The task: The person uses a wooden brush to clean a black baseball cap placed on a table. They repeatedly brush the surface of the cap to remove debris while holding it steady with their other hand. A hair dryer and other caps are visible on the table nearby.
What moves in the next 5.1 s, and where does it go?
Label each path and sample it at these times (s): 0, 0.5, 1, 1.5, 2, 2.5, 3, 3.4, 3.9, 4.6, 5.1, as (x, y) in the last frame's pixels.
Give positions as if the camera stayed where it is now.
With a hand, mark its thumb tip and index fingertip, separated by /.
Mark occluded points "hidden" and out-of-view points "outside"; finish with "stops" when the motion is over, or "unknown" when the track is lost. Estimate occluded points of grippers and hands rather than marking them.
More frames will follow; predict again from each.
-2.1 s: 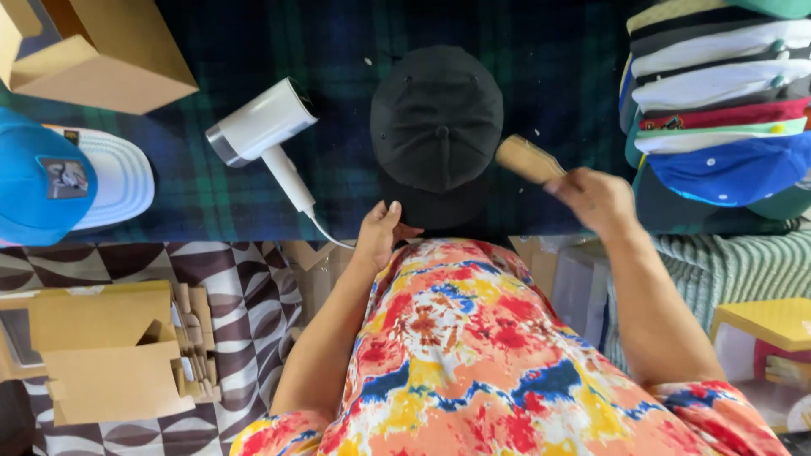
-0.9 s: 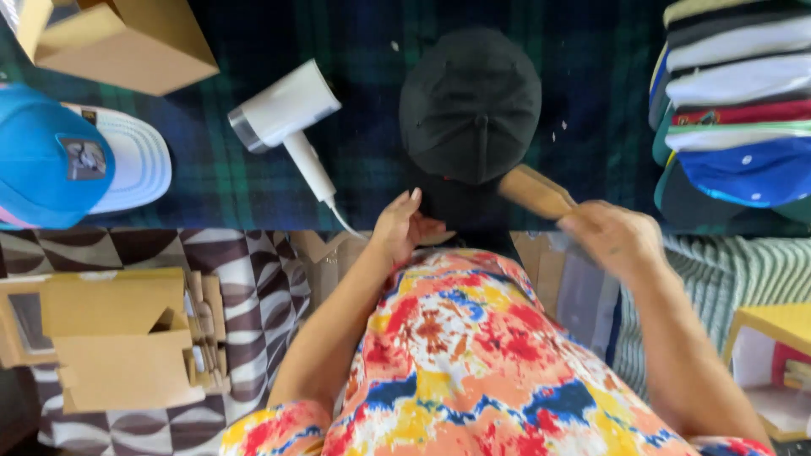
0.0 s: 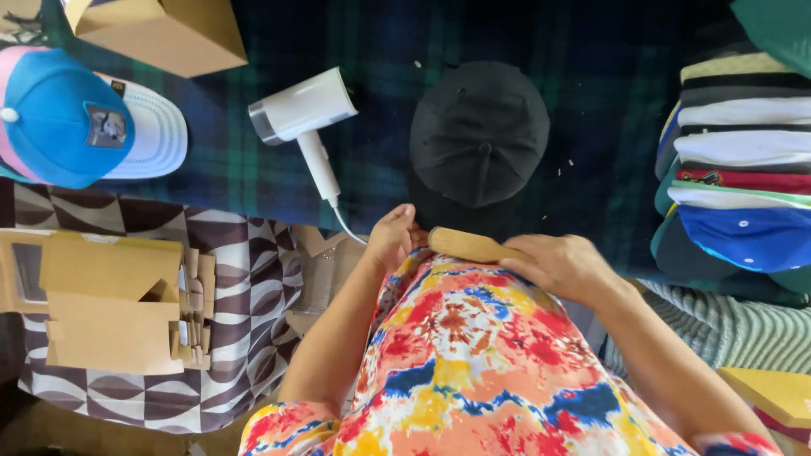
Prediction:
wooden cleaning brush: (475, 248) (428, 205) (528, 238) (539, 193) (553, 77) (543, 74) (537, 58) (547, 119) (545, 122) (550, 170) (554, 110)
left hand: (412, 211)/(416, 208) (408, 230)/(418, 220) (422, 211)/(423, 207) (415, 206)/(405, 197) (483, 205)/(502, 192) (511, 192)/(524, 172) (503, 191)/(524, 172) (503, 200)/(521, 182) (500, 201)/(521, 185) (413, 215)/(416, 213) (413, 214)/(416, 218)
right hand: (503, 260)/(505, 247) (443, 238)/(451, 227) (557, 262)/(559, 248) (569, 226)/(576, 213) (570, 117)/(573, 94) (565, 100)/(562, 83) (556, 86)/(551, 73) (563, 153)/(562, 131) (562, 167)/(563, 127) (556, 202)/(560, 184) (572, 152)/(571, 130)

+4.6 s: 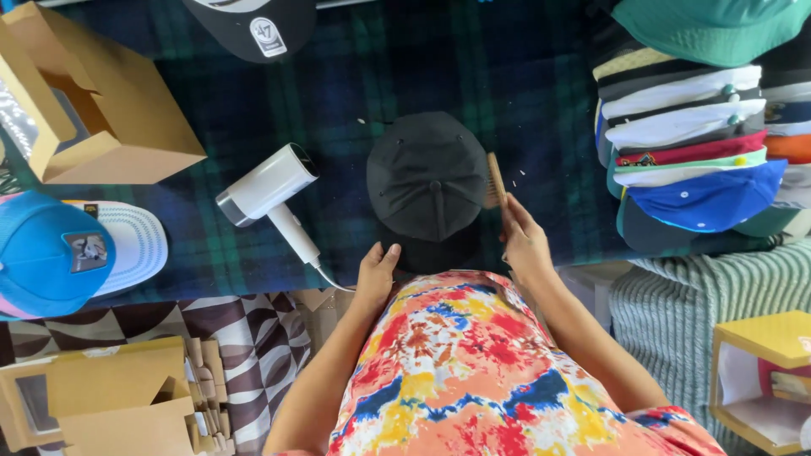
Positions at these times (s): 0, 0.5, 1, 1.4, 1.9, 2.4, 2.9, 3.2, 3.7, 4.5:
wooden cleaning brush: (497, 185) (484, 134) (451, 149) (498, 144) (457, 105) (399, 158) (383, 134) (416, 106) (413, 106) (381, 136)
left hand: (389, 250)/(392, 247) (390, 248)/(394, 251) (387, 248)/(390, 249) (389, 247)/(394, 252) (388, 246)/(391, 246) (414, 203)/(407, 179) (372, 155)/(359, 161) (403, 117)/(382, 126) (400, 111)/(392, 120) (368, 167)/(356, 179)
right hand: (509, 212)/(510, 195) (510, 166)/(504, 147) (487, 174)/(477, 158) (516, 170)/(511, 161) (486, 139)/(477, 125) (426, 203)/(436, 179) (426, 218)/(426, 214) stops

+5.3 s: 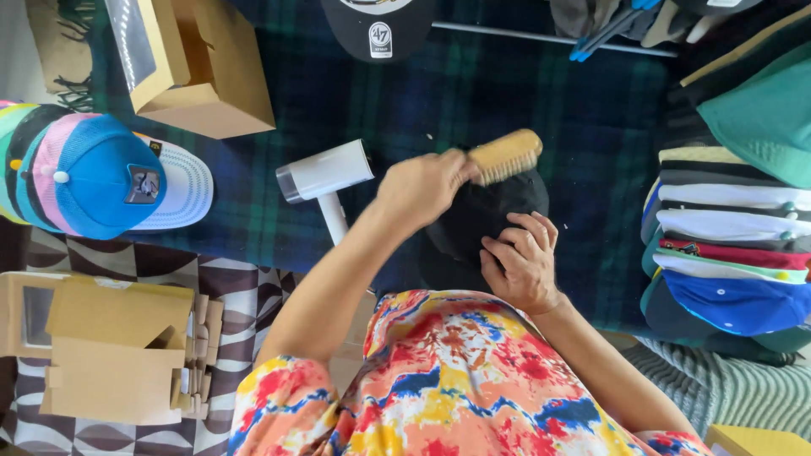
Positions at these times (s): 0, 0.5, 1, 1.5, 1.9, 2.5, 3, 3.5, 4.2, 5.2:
wooden cleaning brush: (497, 160) (505, 142) (432, 158) (401, 243) (421, 207) (402, 242) (435, 221) (467, 228) (447, 212) (477, 138)
left hand: (474, 175)/(453, 175) (486, 137)/(474, 142) (429, 196)/(412, 202) (398, 251)/(388, 262) (415, 243)/(406, 244) (399, 265)/(396, 274) (427, 259)/(415, 247) (446, 263)/(433, 242) (435, 252)/(423, 232) (452, 165)/(439, 161)
right hand: (483, 249)/(484, 242) (484, 233)/(487, 230) (505, 231)/(508, 225) (519, 214)/(517, 203) (505, 193)/(515, 160) (508, 187)/(513, 159) (515, 187)/(517, 160) (533, 188)/(529, 166) (540, 188)/(536, 167) (548, 187)/(536, 173)

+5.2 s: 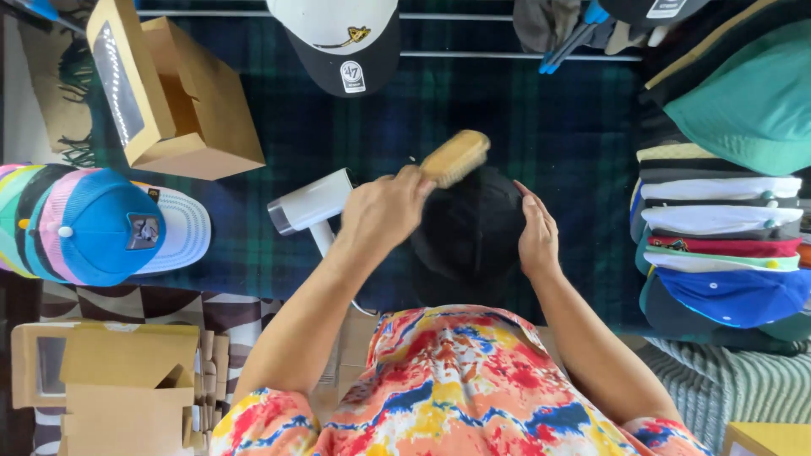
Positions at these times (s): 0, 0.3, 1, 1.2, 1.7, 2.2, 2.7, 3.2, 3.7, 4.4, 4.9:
wooden cleaning brush: (449, 162) (440, 162) (449, 257) (397, 261) (434, 285) (563, 242) (429, 300) (555, 286) (570, 280) (500, 301) (498, 294)
left hand: (427, 190)/(416, 187) (431, 157)/(418, 164) (433, 295)/(419, 295) (404, 290)/(396, 296) (443, 311)/(448, 298) (423, 278)/(420, 269) (384, 273)/(425, 283) (418, 267)/(419, 271) (423, 276)/(425, 274) (422, 288)/(423, 284) (416, 291)/(415, 285)
right hand: (525, 201)/(514, 188) (528, 200)/(511, 189) (518, 213)/(514, 190) (519, 215)/(516, 192) (443, 322)/(442, 284) (587, 271)/(578, 292) (452, 316)/(465, 310) (563, 314)/(570, 311) (573, 308)/(581, 304) (529, 313)/(535, 309) (530, 310)/(544, 306)

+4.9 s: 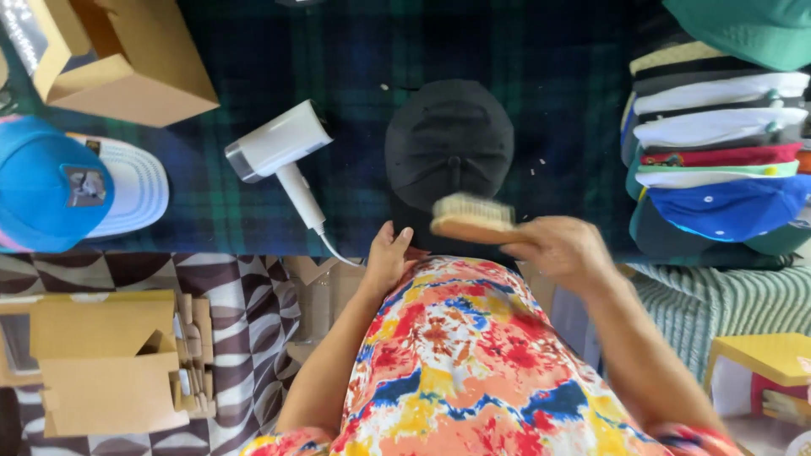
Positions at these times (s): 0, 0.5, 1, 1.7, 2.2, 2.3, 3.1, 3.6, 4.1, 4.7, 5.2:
wooden cleaning brush: (482, 223) (524, 142) (488, 118) (453, 62) (460, 76) (493, 83) (488, 93) (497, 83) (519, 116) (524, 171) (502, 152)
left hand: (397, 232)/(397, 227) (404, 218)/(383, 194) (466, 198)/(462, 182) (454, 188)/(461, 165) (473, 193)/(493, 167) (472, 190)/(495, 164) (478, 192)/(485, 173) (447, 187)/(429, 160) (408, 199)/(379, 163) (397, 217)/(399, 218) (400, 220)/(400, 222)
right hand: (517, 236)/(530, 231) (528, 185)/(530, 182) (522, 143)/(522, 116) (491, 83)/(487, 79) (500, 105)/(488, 93) (520, 93)/(511, 78) (520, 134)/(521, 104) (523, 123)/(520, 99) (540, 138)/(536, 122) (526, 200)/(510, 202) (518, 191)/(517, 182)

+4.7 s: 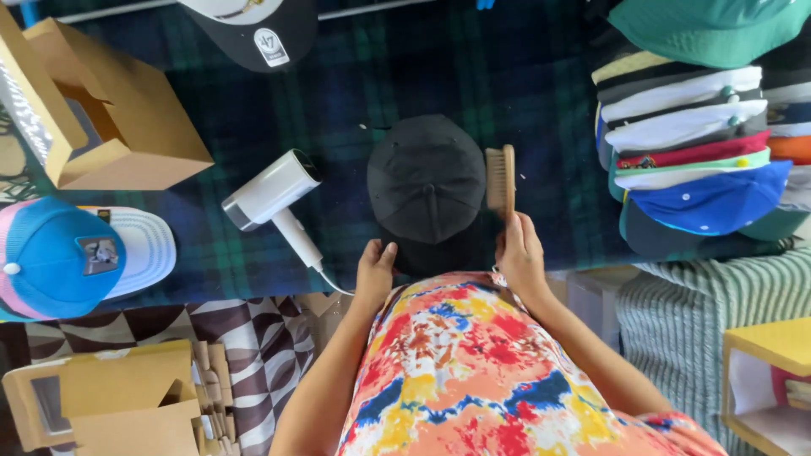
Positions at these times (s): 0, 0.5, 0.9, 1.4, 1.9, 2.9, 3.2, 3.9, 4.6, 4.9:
wooden cleaning brush: (504, 186) (476, 174) (440, 187) (485, 151) (455, 141) (493, 141) (422, 165) (433, 135) (399, 85) (347, 147)
left hand: (390, 243)/(392, 243) (393, 245)/(394, 247) (391, 246)/(392, 247) (390, 248)/(392, 250) (392, 248)/(392, 250) (385, 245)/(379, 255) (437, 203)/(433, 198) (411, 144)/(387, 154) (382, 101)/(371, 119) (336, 140)/(330, 162)
right hand: (509, 214)/(495, 217) (495, 209)/(495, 200) (470, 217)/(477, 196) (508, 180)/(515, 164) (480, 173)/(486, 160) (502, 165)/(499, 175) (439, 214)/(441, 195) (419, 224)/(420, 222) stops

